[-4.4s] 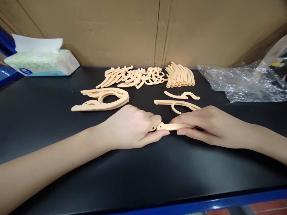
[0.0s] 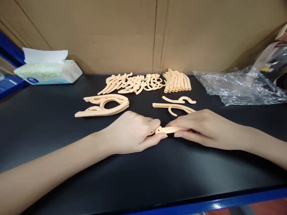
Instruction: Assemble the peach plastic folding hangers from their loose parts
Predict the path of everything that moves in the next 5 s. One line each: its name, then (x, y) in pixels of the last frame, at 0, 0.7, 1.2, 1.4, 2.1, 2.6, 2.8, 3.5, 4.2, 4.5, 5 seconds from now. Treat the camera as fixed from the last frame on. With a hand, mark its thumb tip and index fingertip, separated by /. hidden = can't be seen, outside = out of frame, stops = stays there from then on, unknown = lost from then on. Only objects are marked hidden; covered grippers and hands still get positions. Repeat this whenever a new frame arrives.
left hand: (164, 134)/(148, 136) (164, 134)/(147, 135) (165, 132)/(150, 134) (167, 132)/(151, 134) (165, 134)/(148, 136) (164, 134)/(147, 137) (164, 134)/(148, 137) (164, 137)/(149, 138) (169, 136)/(149, 137) stops
right hand: (176, 135)/(167, 133) (180, 134)/(169, 131) (178, 134)/(170, 132) (179, 135)/(170, 134) (179, 135)/(171, 134) (179, 135)/(172, 132) (180, 133)/(172, 129) (178, 136)/(170, 133) (179, 137)/(174, 138) stops

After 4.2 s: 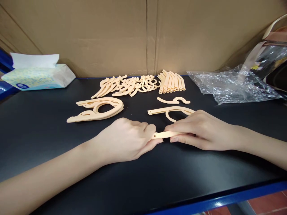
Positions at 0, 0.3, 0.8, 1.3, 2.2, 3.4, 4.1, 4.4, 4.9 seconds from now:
right hand: (173, 139)/(169, 140) (174, 141)/(169, 142) (174, 139)/(169, 140) (174, 138)/(164, 135) (171, 137)/(167, 129) (172, 139)/(167, 134) stops

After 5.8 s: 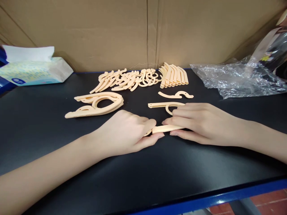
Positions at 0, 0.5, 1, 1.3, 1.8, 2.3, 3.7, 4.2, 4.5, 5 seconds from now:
peach U-shaped hanger body with hook: (168, 128) (168, 128) (168, 128) (168, 127) (169, 128) (169, 128) (170, 134) (169, 126) stops
peach folding hanger arm piece: (148, 133) (148, 133) (148, 132) (147, 132) (148, 133) (148, 133) (148, 142) (149, 132) stops
left hand: (159, 132)/(142, 137) (159, 134)/(142, 137) (159, 133)/(142, 136) (159, 133)/(142, 136) (159, 134)/(142, 136) (158, 134)/(141, 135) (164, 143)/(142, 144) (161, 131)/(143, 136) (156, 131)/(144, 137) (152, 130)/(143, 137)
right hand: (174, 132)/(167, 128) (174, 133)/(166, 127) (174, 133)/(166, 127) (174, 133)/(166, 127) (174, 132)/(166, 127) (175, 133)/(166, 127) (175, 140)/(171, 130) (175, 131)/(171, 127) stops

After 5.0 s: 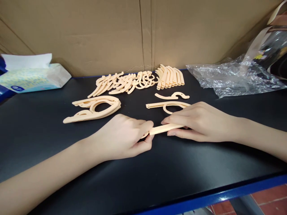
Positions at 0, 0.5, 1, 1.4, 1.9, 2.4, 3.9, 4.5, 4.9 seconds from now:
left hand: (149, 132)/(140, 139) (150, 133)/(141, 140) (149, 134)/(141, 140) (149, 134)/(140, 139) (149, 135)/(139, 140) (149, 134)/(138, 140) (166, 146)/(142, 140) (146, 137)/(145, 143) (145, 133)/(150, 138)
right hand: (171, 133)/(165, 128) (170, 134)/(164, 127) (171, 135)/(164, 126) (171, 135)/(164, 126) (171, 137)/(163, 126) (172, 138)/(164, 128) (172, 133)/(180, 123) (171, 133)/(179, 125) (172, 134)/(178, 127)

